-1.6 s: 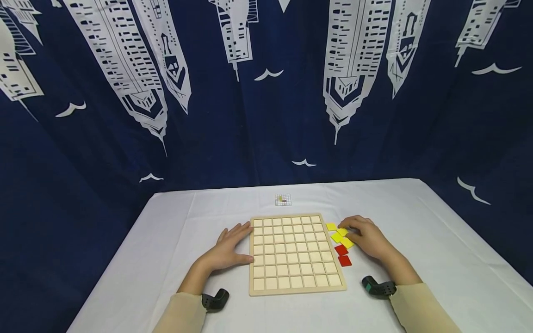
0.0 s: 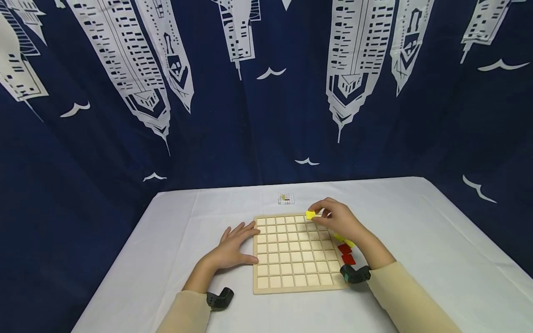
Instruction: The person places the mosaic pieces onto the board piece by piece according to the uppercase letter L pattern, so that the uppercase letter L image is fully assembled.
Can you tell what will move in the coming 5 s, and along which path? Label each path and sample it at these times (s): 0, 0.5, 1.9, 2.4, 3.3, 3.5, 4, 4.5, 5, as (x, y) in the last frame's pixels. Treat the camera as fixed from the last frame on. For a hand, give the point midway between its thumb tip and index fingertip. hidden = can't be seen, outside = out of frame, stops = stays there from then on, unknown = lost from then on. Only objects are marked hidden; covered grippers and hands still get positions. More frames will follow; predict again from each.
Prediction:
yellow square tile: (311, 215) (289, 221) (282, 227) stops
right hand: (318, 216) (296, 222) (287, 227) (288, 227) (325, 213) (331, 212) (339, 222) stops

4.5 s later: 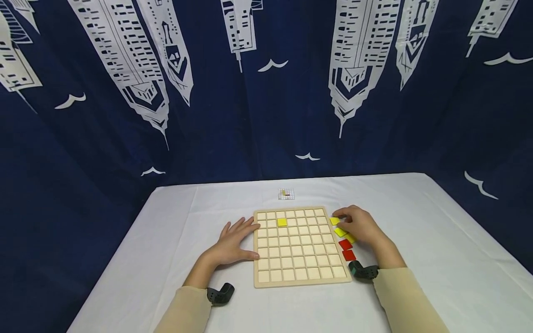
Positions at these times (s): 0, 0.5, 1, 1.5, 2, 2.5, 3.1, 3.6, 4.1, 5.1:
yellow square tile: (336, 220) (335, 221) (335, 220) (331, 216) (322, 213) (301, 222) (287, 230) (283, 232) stops
right hand: (341, 220) (341, 221) (340, 221) (337, 217) (328, 214) (307, 222) (292, 230) (291, 232) (290, 233) (309, 222)

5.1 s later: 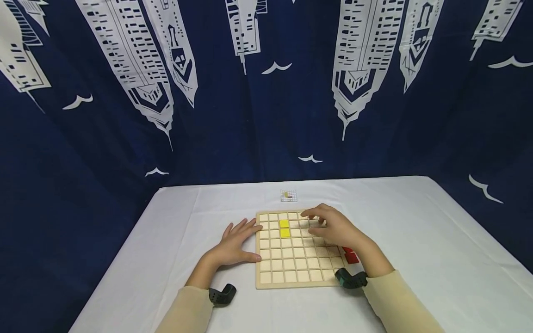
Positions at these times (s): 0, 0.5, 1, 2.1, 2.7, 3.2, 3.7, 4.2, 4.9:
yellow square tile: (343, 234) (343, 234) (343, 234) (341, 230) (335, 223) (325, 223) (315, 228) (303, 233) (292, 239)
right hand: (311, 224) (335, 220) (344, 229) (344, 232) (338, 226) (331, 224) (321, 229) (310, 234) (299, 240)

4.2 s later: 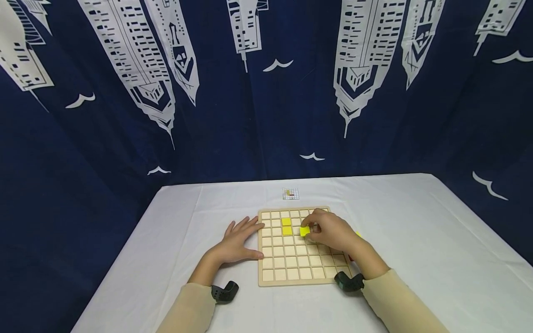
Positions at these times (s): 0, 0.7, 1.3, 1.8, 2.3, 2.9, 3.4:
yellow square tile: (305, 231) (294, 237) (292, 240) stops
right hand: (312, 232) (301, 238) (301, 240) (297, 241) (298, 241) (314, 230) (342, 223)

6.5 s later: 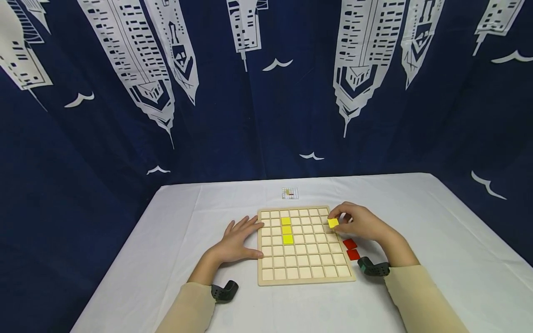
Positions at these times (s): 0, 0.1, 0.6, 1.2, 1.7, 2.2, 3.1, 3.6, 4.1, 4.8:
yellow square tile: (333, 222) (331, 221) (320, 225) (306, 236) (296, 245) (292, 249) stops
right hand: (338, 224) (336, 224) (324, 227) (310, 238) (301, 248) (298, 252) (295, 250) (296, 250) (314, 239) (346, 233)

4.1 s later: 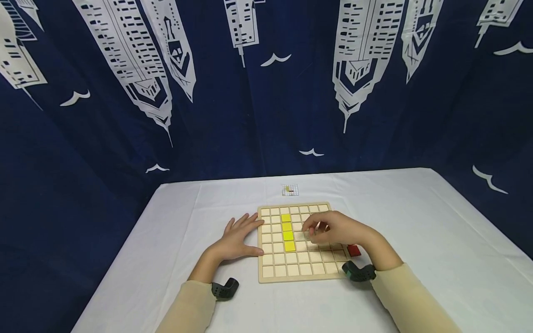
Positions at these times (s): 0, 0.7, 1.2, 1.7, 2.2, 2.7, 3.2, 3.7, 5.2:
red square tile: (351, 240) (351, 240) (351, 240) (349, 239) (346, 236) (345, 233) (333, 229) (317, 235) (301, 246)
right hand: (314, 236) (346, 229) (356, 239) (357, 240) (355, 238) (353, 234) (341, 231) (324, 237) (310, 247)

